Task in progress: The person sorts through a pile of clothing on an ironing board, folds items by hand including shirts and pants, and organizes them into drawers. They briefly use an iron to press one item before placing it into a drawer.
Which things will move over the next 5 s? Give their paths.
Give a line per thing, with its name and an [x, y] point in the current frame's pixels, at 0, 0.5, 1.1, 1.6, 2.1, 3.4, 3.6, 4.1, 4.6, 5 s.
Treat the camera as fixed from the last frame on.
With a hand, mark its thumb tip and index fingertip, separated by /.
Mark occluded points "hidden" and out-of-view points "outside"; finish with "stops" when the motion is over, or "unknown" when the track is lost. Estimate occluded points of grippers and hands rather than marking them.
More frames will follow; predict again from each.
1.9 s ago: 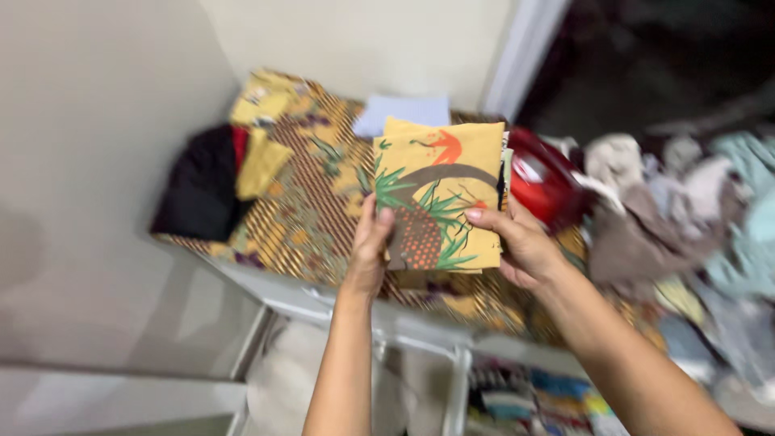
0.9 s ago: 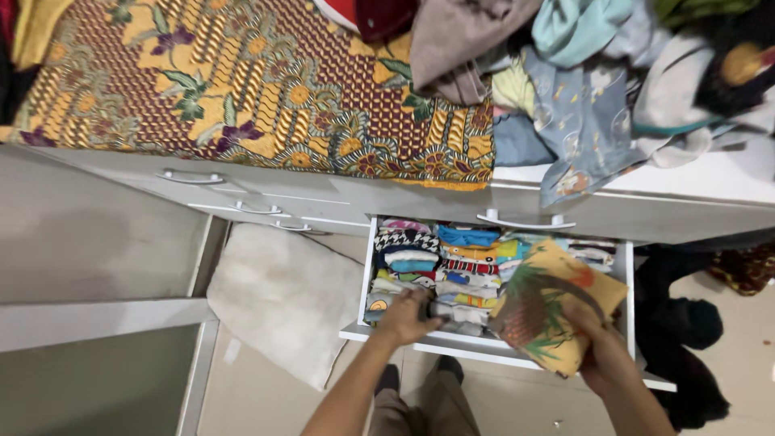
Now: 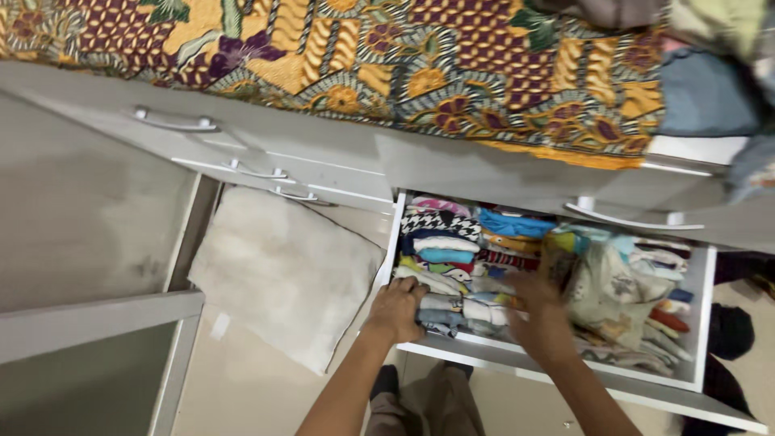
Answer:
stack of folded clothes with yellow printed top: [602, 288] [602, 288] [602, 288] [602, 288] [602, 288] [602, 288] [602, 288] [601, 266] [598, 255] [497, 210]
left hand: [421, 332]/[426, 288] [414, 313]/[419, 282] [409, 311]/[415, 281] [414, 321]/[414, 285] [420, 315]/[421, 292] [437, 307]/[426, 258] [445, 305]/[453, 241] [456, 317]/[459, 250] [473, 248]/[466, 198] [442, 247]/[450, 191]
right hand: [505, 305]/[506, 285] [427, 280]/[421, 254] [424, 256]/[417, 247] [427, 252]/[424, 244] [425, 276]/[425, 241] [444, 263]/[433, 235] [472, 287]/[464, 261] [554, 295]/[600, 246] [594, 266]/[619, 258] [474, 214]/[518, 207]

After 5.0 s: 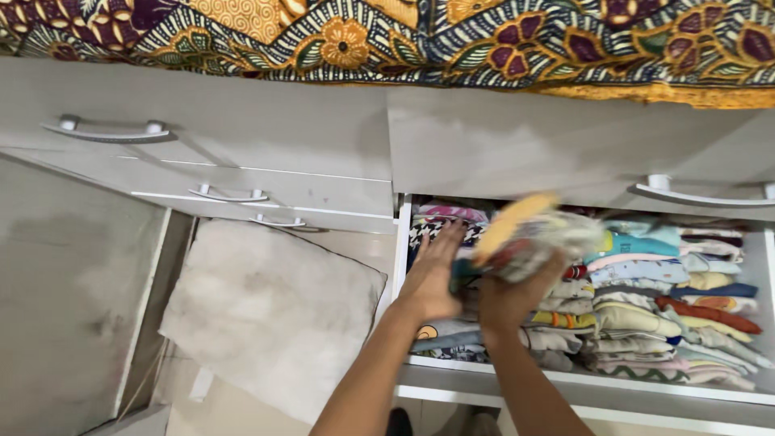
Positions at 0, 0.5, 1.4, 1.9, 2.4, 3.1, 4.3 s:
stack of folded clothes with yellow printed top: [527, 242] [488, 222] [487, 226] [551, 263] [551, 263] hidden hidden
left hand: [462, 296]/[460, 226] [443, 224]/[426, 208] [473, 238]/[462, 205] [473, 279]/[468, 233] [415, 289]/[412, 247] unknown
right hand: [495, 251]/[551, 236] [475, 254]/[463, 200] [482, 223]/[474, 208] [559, 305]/[565, 256] outside outside unknown

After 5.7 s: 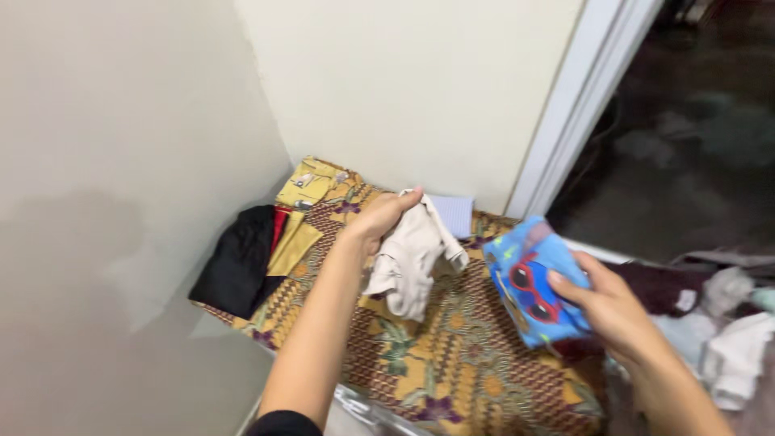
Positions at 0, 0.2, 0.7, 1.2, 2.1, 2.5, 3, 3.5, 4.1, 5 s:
small cream shirt: [412, 257] [359, 258] [356, 274] [392, 234] [391, 306] [392, 299] [389, 306] [388, 303] [388, 304] [392, 311]
blue Stitch shirt: [539, 281] [453, 231] [397, 240] stops
left hand: [420, 191]/[431, 211] [380, 202]/[386, 221] [359, 260]/[373, 245] [317, 226]/[341, 219] [328, 318]/[328, 308] [332, 295]/[329, 284] [326, 294]/[323, 288] [312, 327]/[321, 289] [310, 330]/[321, 310] [334, 313]/[325, 314]
right hand: [551, 276]/[548, 263] [460, 264]/[468, 243] [413, 261]/[406, 242] [478, 263]/[450, 251] [436, 333]/[441, 330] [450, 315]/[443, 327] [440, 333]/[452, 338] [321, 329]/[328, 313] [330, 311]/[336, 312] [440, 335]/[447, 349]

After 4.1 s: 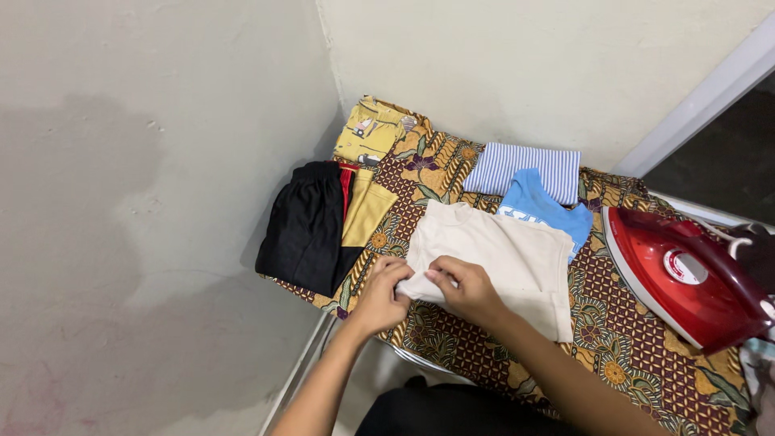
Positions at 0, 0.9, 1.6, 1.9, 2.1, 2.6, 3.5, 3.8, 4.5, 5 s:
small cream shirt: [494, 266] [512, 262] [517, 252] [521, 253] [519, 254] [521, 262] [520, 268] [524, 262] [519, 261] [471, 264]
red clothes iron: [682, 276] [682, 276] [682, 276] [682, 276] [682, 276] [682, 276] [682, 276] [682, 276] [682, 276] [681, 257]
left hand: [403, 294]/[413, 271] [432, 277]/[420, 276] [466, 305]/[455, 254] [449, 252]/[425, 210] [447, 215]/[436, 199] [416, 264]/[430, 261] [440, 248]/[430, 240] [421, 249]/[426, 228] [477, 283]/[490, 250] [414, 265]/[392, 245]
right hand: [429, 276]/[433, 275] [549, 299]/[553, 313] [507, 329]/[517, 289] [558, 280]/[555, 262] [559, 239]/[558, 225] [577, 308]/[561, 295] [576, 265]/[581, 277] [585, 269]/[595, 274] [611, 261]/[638, 254] [671, 238]/[710, 244]

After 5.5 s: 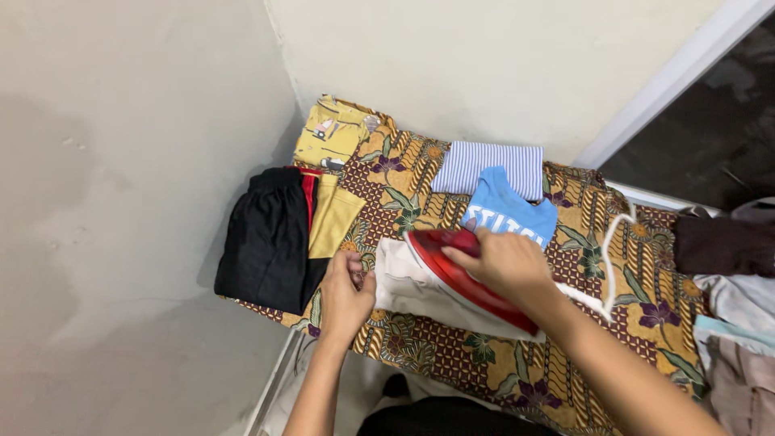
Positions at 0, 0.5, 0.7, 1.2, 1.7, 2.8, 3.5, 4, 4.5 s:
small cream shirt: [434, 291] [434, 291] [434, 291] [434, 291] [434, 291] [402, 260] [392, 267] [405, 274] [530, 205]
red clothes iron: [475, 279] [471, 277] [482, 282] [502, 315] [631, 325] [643, 271] stops
left hand: [370, 275]/[356, 259] [387, 280]/[384, 258] [382, 283]/[384, 259] [384, 281]/[383, 259] [384, 283]/[383, 260] [383, 253]/[406, 239] [394, 290]/[403, 254] [389, 284]/[393, 254] [384, 284]/[391, 237]
right hand: [448, 257]/[476, 237] [449, 260]/[486, 247] [460, 264]/[493, 246] [486, 326]/[516, 305] [614, 302]/[648, 289] [422, 269]/[436, 253] [401, 297]/[404, 260] [417, 278]/[421, 273] [528, 227]/[539, 210]

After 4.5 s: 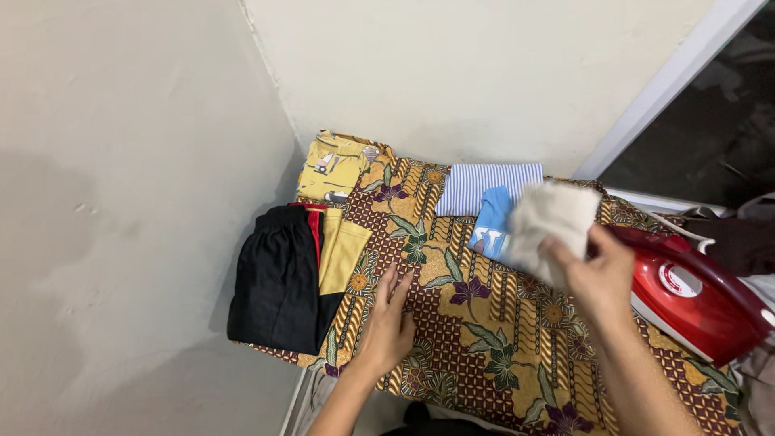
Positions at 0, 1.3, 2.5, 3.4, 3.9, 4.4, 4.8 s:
small cream shirt: [551, 230] [576, 219] [454, 190] [521, 202] stops
blue Stitch shirt: [494, 225] [546, 211] [419, 198] [419, 198] [419, 198] [419, 198] hidden
folded blue-and-white striped garment: [484, 188] [457, 152] [330, 165] [381, 178] stops
left hand: [406, 317]/[410, 269] [424, 159]/[415, 151] [369, 183]/[356, 157] [492, 204]/[485, 182] [705, 251]/[703, 234] outside outside
right hand: [549, 251]/[559, 232] [554, 231]/[559, 226] [445, 235]/[423, 206] outside outside outside outside

